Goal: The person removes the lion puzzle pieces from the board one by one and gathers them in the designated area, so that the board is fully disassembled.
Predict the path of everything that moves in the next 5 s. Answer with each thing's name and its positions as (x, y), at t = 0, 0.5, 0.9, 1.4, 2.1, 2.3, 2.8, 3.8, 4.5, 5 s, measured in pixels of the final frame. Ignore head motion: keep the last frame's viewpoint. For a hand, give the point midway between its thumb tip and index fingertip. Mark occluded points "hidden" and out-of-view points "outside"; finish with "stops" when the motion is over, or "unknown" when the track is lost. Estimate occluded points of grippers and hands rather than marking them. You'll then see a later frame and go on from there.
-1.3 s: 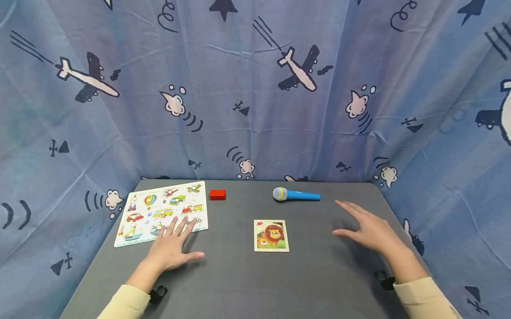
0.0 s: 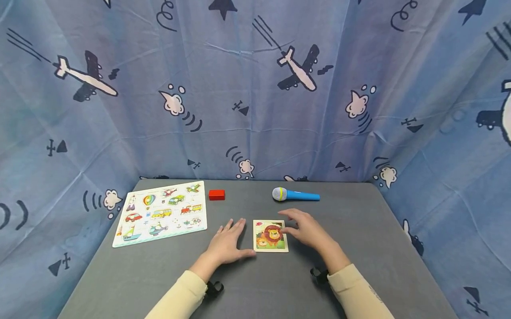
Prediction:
puzzle piece with pink logo: (260, 226) (260, 226) (260, 224) (259, 225) (260, 225) (260, 224) (273, 217) (304, 218) stops
right hand: (288, 222) (271, 225) (266, 226) (266, 226) (265, 225) (266, 224) (279, 213) (310, 214) (310, 209) (294, 210)

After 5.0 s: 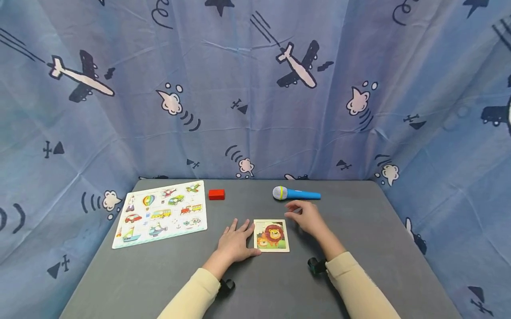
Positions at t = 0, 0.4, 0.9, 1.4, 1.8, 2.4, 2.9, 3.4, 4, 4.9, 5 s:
cream and red puzzle piece: (271, 226) (271, 226) (270, 225) (270, 225) (272, 224) (284, 214) (309, 214) (320, 218) (320, 219) hidden hidden
right hand: (294, 210) (281, 217) (271, 227) (272, 227) (275, 226) (293, 212) (318, 211) (329, 215) (328, 212) (305, 211) (300, 213)

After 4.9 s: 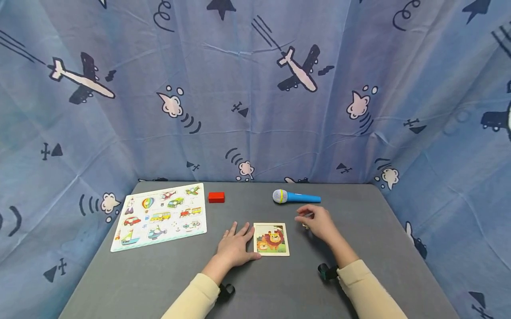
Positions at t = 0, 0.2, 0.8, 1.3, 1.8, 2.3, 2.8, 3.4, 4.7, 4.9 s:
puzzle piece with mane and leaves: (280, 230) (280, 230) (281, 227) (282, 228) (284, 225) (314, 221) (332, 222) (336, 224) stops
right hand: (305, 214) (300, 216) (283, 229) (284, 232) (291, 221) (318, 213) (338, 215) (343, 219) (308, 210) (300, 213)

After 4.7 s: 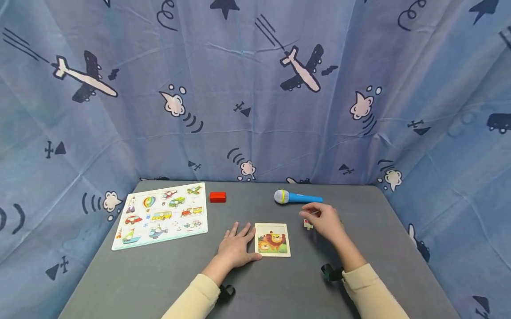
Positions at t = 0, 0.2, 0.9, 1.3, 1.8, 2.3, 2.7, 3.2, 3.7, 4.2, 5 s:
green and orange puzzle piece: (262, 240) (262, 240) (262, 240) (262, 238) (263, 238) (263, 236) (281, 225) (306, 231) (309, 236) (310, 235) hidden
right hand: (310, 211) (302, 214) (275, 227) (268, 237) (269, 238) (269, 233) (289, 224) (316, 227) (320, 234) (320, 230) (304, 223)

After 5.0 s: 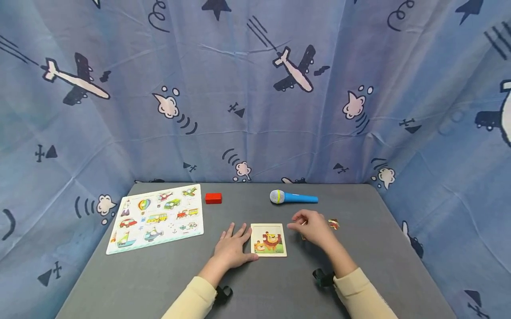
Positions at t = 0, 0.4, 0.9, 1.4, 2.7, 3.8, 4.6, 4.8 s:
red and orange puzzle piece: (269, 240) (269, 240) (268, 237) (269, 237) (279, 233) (321, 235) stops
right hand: (299, 222) (286, 228) (273, 234) (272, 236) (286, 224) (330, 229) (328, 223) (321, 218)

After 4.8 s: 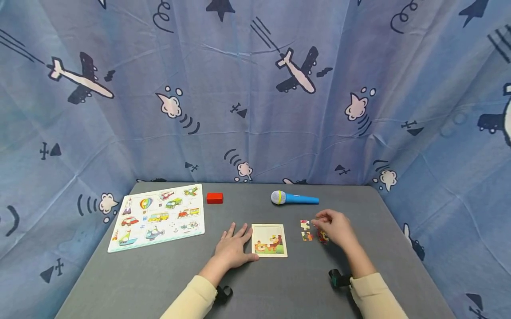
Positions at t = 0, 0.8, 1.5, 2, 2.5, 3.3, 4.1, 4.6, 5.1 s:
yellow and brown puzzle piece: (278, 240) (278, 240) (278, 237) (278, 237) (277, 238) (281, 232) (326, 230) (338, 236) (338, 237)
right hand: (322, 219) (291, 228) (283, 239) (283, 238) (285, 239) (288, 229) (335, 228) (350, 235) (351, 237)

